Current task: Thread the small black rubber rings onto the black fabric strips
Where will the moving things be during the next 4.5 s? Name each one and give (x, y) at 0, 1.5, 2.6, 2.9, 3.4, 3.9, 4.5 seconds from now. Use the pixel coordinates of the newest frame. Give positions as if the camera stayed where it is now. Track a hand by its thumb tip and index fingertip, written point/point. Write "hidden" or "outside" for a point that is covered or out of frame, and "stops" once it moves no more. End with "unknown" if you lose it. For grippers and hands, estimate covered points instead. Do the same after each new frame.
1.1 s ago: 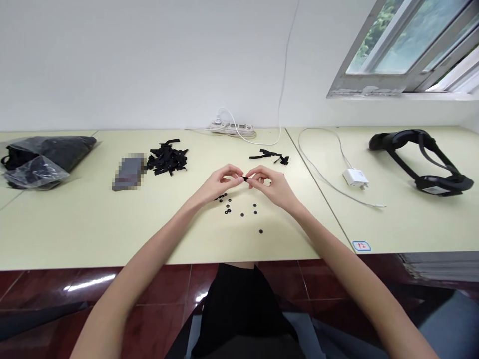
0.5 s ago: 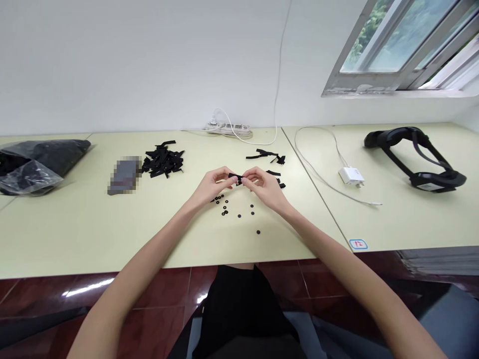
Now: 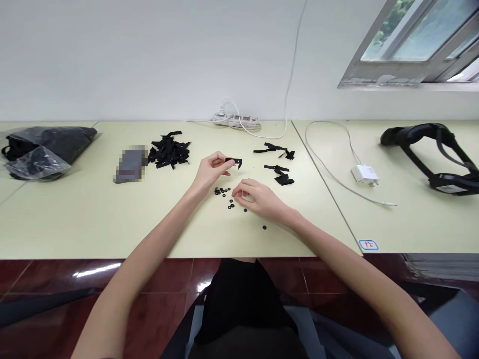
black fabric strip: (234, 161) (223, 156) (237, 168) (239, 169) (242, 169) (241, 164) (235, 167)
left hand: (237, 162)/(227, 167) (226, 153)/(223, 157) (241, 164)/(237, 164) (242, 164)/(239, 165) (243, 165)/(240, 166) (239, 166)/(237, 167) (236, 162)/(233, 170)
right hand: (236, 198)/(234, 200) (233, 182)/(230, 184) (236, 168)/(238, 170) (237, 166)/(240, 166) (240, 162)/(244, 165) (243, 164)/(241, 166) (243, 175)/(240, 177)

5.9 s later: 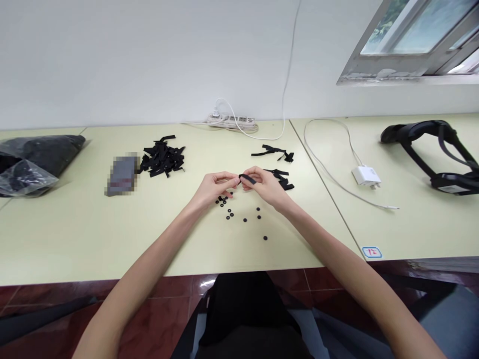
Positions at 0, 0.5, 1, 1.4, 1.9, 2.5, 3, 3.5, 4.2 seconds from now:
black fabric strip: (246, 178) (241, 182) (240, 176) (242, 177) (241, 173) (224, 155) hidden hidden hidden
black fabric strip: (279, 172) (279, 172) (279, 172) (279, 172) (279, 172) (279, 172) (273, 172) (266, 171) (237, 174)
left hand: (243, 179)/(241, 183) (242, 180)/(242, 186) (242, 173)/(238, 177) (242, 175)/(238, 177) (239, 171)/(234, 174) (220, 160)/(217, 166) (155, 143)/(167, 155) (228, 168)/(227, 166) (239, 173)/(234, 174)
right hand: (237, 178)/(243, 180) (239, 177)/(242, 183) (237, 176)/(240, 183) (243, 176)/(242, 181) (247, 164)/(243, 173) (246, 165)/(242, 172) (274, 170)/(272, 171) (264, 163)/(263, 165) (241, 183)/(242, 184)

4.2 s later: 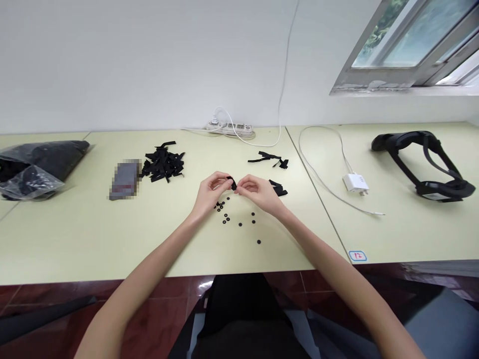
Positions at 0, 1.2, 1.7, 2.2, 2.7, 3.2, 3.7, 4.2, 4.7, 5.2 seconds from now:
black fabric strip: (233, 183) (243, 191) (244, 196) (245, 196) (247, 198) (247, 196) (247, 197) (247, 201) (245, 200) (247, 194)
small black rubber ring: (253, 213) (249, 188) hidden hidden hidden hidden hidden hidden hidden hidden
left hand: (235, 180)/(231, 181) (247, 194)/(247, 181) (247, 195)/(251, 178) (248, 195)/(252, 178) (250, 198)/(253, 179) (249, 192)/(246, 191) stops
right hand: (237, 189)/(238, 191) (248, 191)/(250, 187) (247, 191)/(248, 187) stops

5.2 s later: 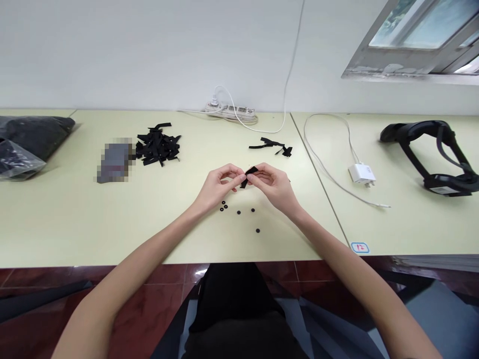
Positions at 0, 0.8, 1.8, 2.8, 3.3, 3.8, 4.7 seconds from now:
black fabric strip: (248, 177) (230, 160) (241, 173) (246, 190) (247, 184) (250, 174) (249, 185)
left hand: (249, 176)/(245, 180) (231, 162)/(227, 164) (236, 176)/(240, 179) (234, 184)/(246, 189) (233, 182)/(246, 186) (243, 174)/(243, 176) (252, 181)/(247, 183)
right hand: (245, 176)/(248, 176) (242, 186)/(241, 187) (248, 174)/(248, 174) (244, 187)/(241, 184) (245, 183)/(246, 186) (247, 176)/(251, 176) (247, 180)/(253, 177)

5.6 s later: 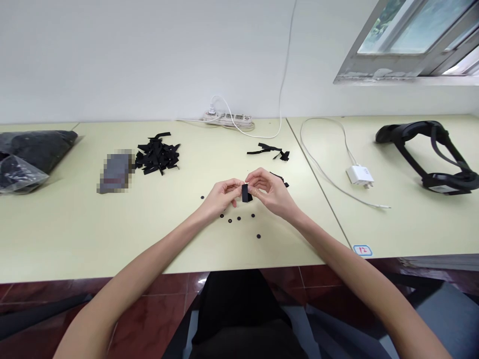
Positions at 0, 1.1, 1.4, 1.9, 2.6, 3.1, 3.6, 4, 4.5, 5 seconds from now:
black fabric strip: (246, 192) (242, 181) (242, 177) (239, 177) (232, 168) hidden hidden hidden hidden hidden
black fabric strip: hidden hidden hidden hidden hidden (274, 176) (275, 177) (272, 175) (259, 178) (240, 190)
left hand: (251, 188)/(248, 194) (244, 181)/(244, 187) (246, 186)/(244, 184) (241, 176)/(236, 181) (227, 165)/(223, 170) (142, 154)/(145, 152) (198, 156)/(198, 154) (220, 169)/(223, 169) (237, 181)/(239, 175) (249, 192)/(246, 184)
right hand: (243, 187)/(247, 184) (245, 186)/(239, 187) (244, 184)/(248, 186) (245, 182)/(247, 177) (252, 173)/(255, 179) (276, 166)/(276, 169) (275, 173)/(275, 173) (272, 171)/(271, 171) (257, 174)/(257, 174) (246, 185)/(247, 185)

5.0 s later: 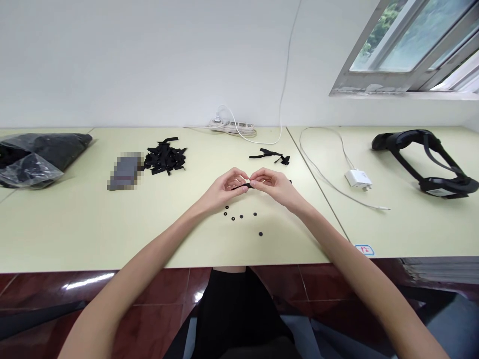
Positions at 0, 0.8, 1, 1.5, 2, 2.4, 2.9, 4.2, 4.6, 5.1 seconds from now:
black fabric strip: (243, 186) (223, 156) (226, 158) (231, 163) (235, 168) (241, 173) (249, 178) (247, 180) (231, 173) (232, 171)
small black rubber ring: (242, 216) (242, 216) (240, 216) (243, 206) (246, 195) (248, 186) hidden hidden hidden hidden
left hand: (252, 188)/(249, 182) (224, 157)/(224, 154) (230, 166)/(228, 154) (234, 173)/(234, 157) (238, 175)/(238, 163) (243, 182)/(243, 166) (251, 188)/(253, 171) (249, 181)/(245, 185) (236, 169)/(232, 175) (234, 167)/(231, 175)
right hand: (249, 182)/(250, 182) (240, 217)/(241, 217) (239, 212)/(241, 217) (240, 209)/(244, 213) (243, 200)/(250, 208) (245, 186)/(249, 186) (248, 180)/(250, 181) (245, 182)/(249, 182) (233, 217)/(233, 218) (231, 215)/(230, 221)

